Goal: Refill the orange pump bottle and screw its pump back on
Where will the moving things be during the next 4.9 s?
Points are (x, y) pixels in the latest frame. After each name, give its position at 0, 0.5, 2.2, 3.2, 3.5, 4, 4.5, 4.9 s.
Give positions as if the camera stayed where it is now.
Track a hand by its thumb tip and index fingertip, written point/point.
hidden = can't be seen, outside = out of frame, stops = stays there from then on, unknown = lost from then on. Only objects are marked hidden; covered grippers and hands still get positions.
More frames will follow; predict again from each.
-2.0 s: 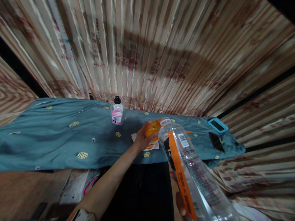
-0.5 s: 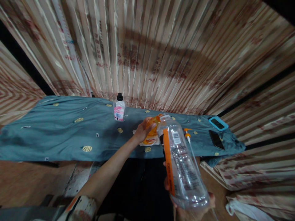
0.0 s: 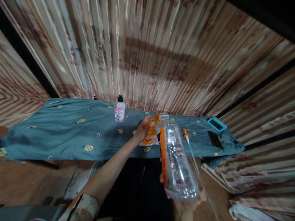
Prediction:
large clear bottle with orange label: (176, 160) (165, 158) hidden (120, 123) stops
orange pump with tube: (186, 136) (186, 136) (186, 136) (199, 133) (216, 124) (224, 100) (173, 104) (164, 110)
left hand: (154, 122)/(152, 117) (142, 131)/(143, 123) unknown
right hand: (202, 186)/(178, 160) (184, 197)/(167, 159) (185, 143)/(191, 140) (198, 140)/(199, 143) (212, 128)/(211, 128) (208, 103)/(213, 110) (163, 113)/(165, 111) (158, 117)/(159, 113)

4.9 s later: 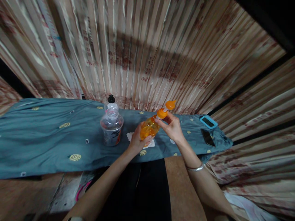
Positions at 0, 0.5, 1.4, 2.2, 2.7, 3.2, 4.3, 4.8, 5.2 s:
right hand: (154, 120)/(155, 115) (155, 122)/(158, 109) (155, 123)/(154, 116) stops

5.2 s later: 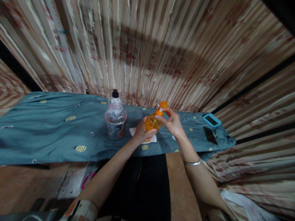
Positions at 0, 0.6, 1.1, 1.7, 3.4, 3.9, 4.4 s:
white paper tissue: (149, 140) (149, 140) (149, 140) (149, 140) (161, 119) stops
right hand: (155, 116)/(158, 112) (154, 116)/(159, 111) (156, 116)/(156, 112) (163, 122)/(162, 117) (154, 122)/(159, 117) (153, 122)/(160, 116) (153, 124)/(150, 116)

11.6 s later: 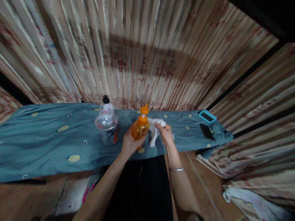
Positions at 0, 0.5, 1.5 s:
orange translucent bottle: (140, 130) (134, 137) (130, 138)
orange pump with tube: (143, 117) (136, 123) (129, 124)
white paper tissue: (155, 129) (151, 135) hidden
left hand: (145, 136)/(139, 124) (140, 144)/(133, 130) (136, 143)/(128, 132)
right hand: (154, 122)/(156, 123) (159, 127)/(157, 132) unknown

